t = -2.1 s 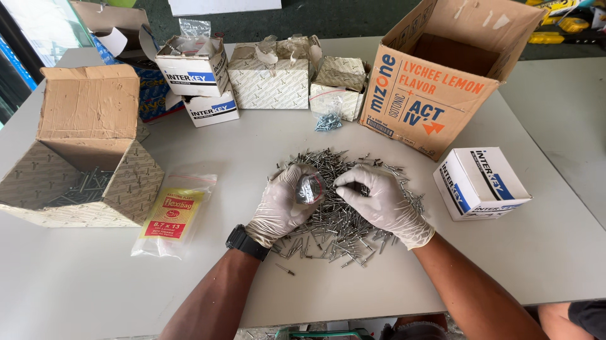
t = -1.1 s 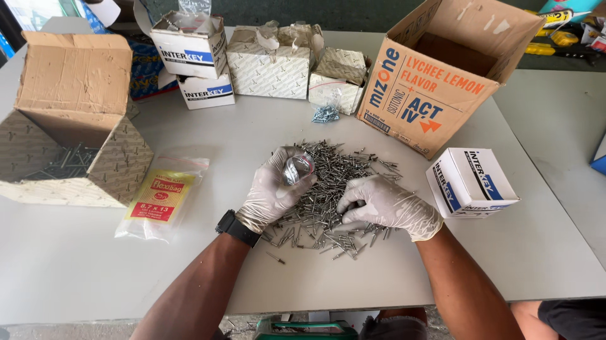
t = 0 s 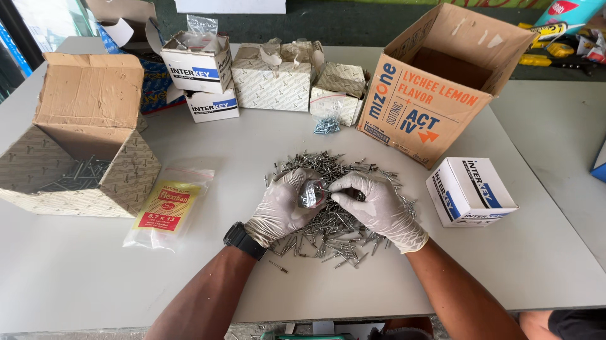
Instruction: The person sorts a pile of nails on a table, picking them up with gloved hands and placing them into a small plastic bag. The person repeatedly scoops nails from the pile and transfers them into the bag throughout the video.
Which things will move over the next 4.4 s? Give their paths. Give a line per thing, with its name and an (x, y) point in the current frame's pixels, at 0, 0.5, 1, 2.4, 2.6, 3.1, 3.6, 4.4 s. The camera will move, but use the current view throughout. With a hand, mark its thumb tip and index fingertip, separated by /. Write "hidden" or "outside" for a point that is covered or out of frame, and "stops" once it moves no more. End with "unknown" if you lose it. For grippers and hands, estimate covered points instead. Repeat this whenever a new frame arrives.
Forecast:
small metal nail: hidden hidden hidden hidden (342, 189) (329, 192) hidden hidden
left hand: (319, 168)/(315, 167) (321, 172)/(315, 171) (327, 177)/(319, 172) (330, 188)/(319, 175) (332, 187)/(320, 172) (330, 188)/(320, 172) stops
right hand: (331, 194)/(329, 188) (348, 226)/(347, 219) (347, 204)/(345, 203) (355, 212)/(354, 207) (344, 191)/(345, 184) (334, 195)/(333, 191) (349, 230)/(348, 228) (354, 232)/(353, 230)

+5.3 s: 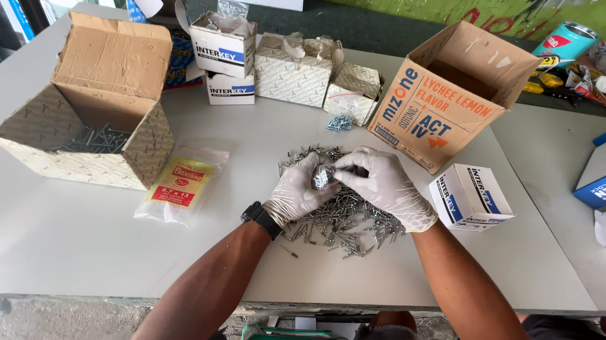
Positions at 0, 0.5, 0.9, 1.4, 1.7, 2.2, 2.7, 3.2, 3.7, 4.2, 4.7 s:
left hand: (330, 151)/(332, 154) (331, 154)/(332, 156) (325, 157)/(332, 160) (342, 186)/(338, 165) (335, 188)/(331, 166) (337, 189)/(332, 165) (338, 186)/(332, 162) (337, 184)/(332, 164) (333, 166)/(329, 164) (327, 163)/(321, 149) (323, 160)/(312, 145)
right hand: (337, 172)/(336, 166) (345, 227)/(343, 225) (352, 229)/(351, 225) (362, 252)/(357, 248) (363, 247)/(355, 236) (361, 254)/(356, 248) (359, 226)/(355, 218) (358, 223)/(352, 211) (334, 166)/(333, 154) (323, 204)/(317, 200) (297, 224)/(292, 220)

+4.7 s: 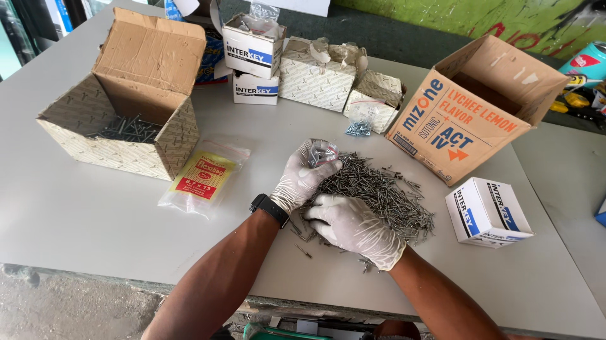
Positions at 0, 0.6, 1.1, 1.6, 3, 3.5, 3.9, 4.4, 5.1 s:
small metal nail: hidden hidden hidden hidden (348, 182) (359, 170) hidden hidden hidden
left hand: (343, 162)/(332, 147) (341, 161)/(332, 147) (346, 170)/(339, 154) (340, 161)/(340, 156) (349, 170)/(342, 154) (354, 192)/(348, 169) (343, 175)/(340, 154) (347, 170)/(339, 153) (348, 174)/(340, 159)
right hand: (312, 224)/(308, 219) (317, 222)/(313, 222) (336, 199)/(331, 197) (355, 171)/(357, 162) (351, 184)/(348, 183) (359, 174)/(357, 169) (340, 193)/(340, 189) (325, 213)/(322, 210) (340, 201)/(340, 194)

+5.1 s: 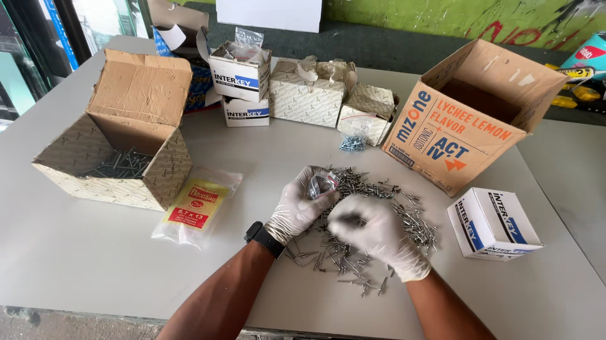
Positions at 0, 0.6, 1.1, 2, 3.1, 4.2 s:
left hand: (338, 193)/(331, 178) (336, 174)/(335, 173) (340, 191)/(331, 172) (338, 194)/(330, 176) (329, 190)/(327, 173) (344, 204)/(337, 181)
right hand: (330, 222)/(329, 216) (343, 200)/(342, 192) (325, 263)/(326, 263) (332, 249)/(335, 248) (337, 229)/(334, 222) (346, 195)/(342, 187)

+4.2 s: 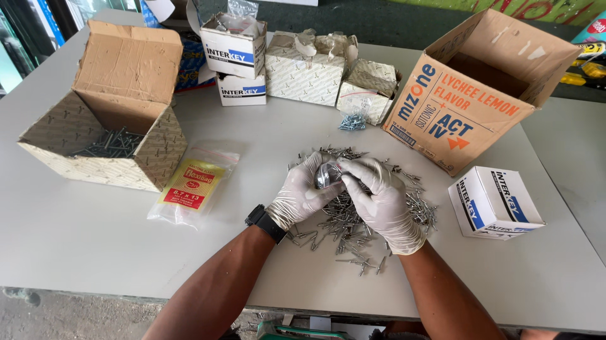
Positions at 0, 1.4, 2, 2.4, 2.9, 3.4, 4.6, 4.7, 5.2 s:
small metal nail: hidden (355, 168) (340, 169) hidden hidden hidden hidden hidden hidden
left hand: (343, 183)/(336, 160) (344, 179)/(336, 158) (344, 189)/(342, 165) (326, 155)/(315, 142) (329, 158)/(320, 143) (333, 166)/(327, 150) (343, 181)/(336, 158) (344, 179)/(337, 157) (344, 172)/(338, 161)
right hand: (345, 174)/(341, 165) (359, 165)/(356, 163) (340, 173)/(341, 163) (319, 202)/(317, 200) (323, 215)/(322, 210) (321, 219)/(322, 211) (357, 169)/(358, 169) (352, 168)/(352, 169) (346, 172)/(344, 170)

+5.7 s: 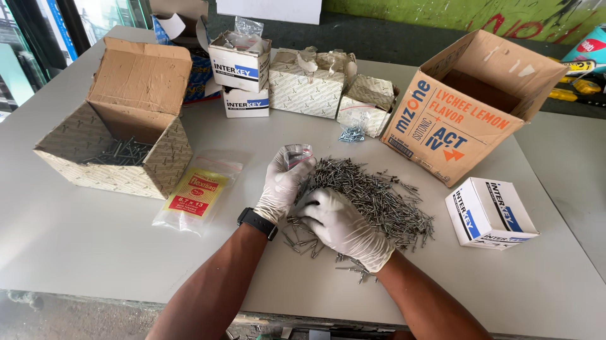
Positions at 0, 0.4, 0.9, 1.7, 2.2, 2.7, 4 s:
left hand: (316, 160)/(308, 149) (315, 157)/(306, 147) (314, 157)/(307, 151) (291, 143)/(284, 138) (304, 147)/(297, 141) (309, 151)/(302, 142) (334, 190)/(331, 170)
right hand: (303, 218)/(301, 216) (315, 213)/(313, 208) (316, 213)/(315, 211) (290, 205)/(288, 204) (296, 224)/(287, 214) (306, 198)/(304, 193) (331, 167)/(336, 159)

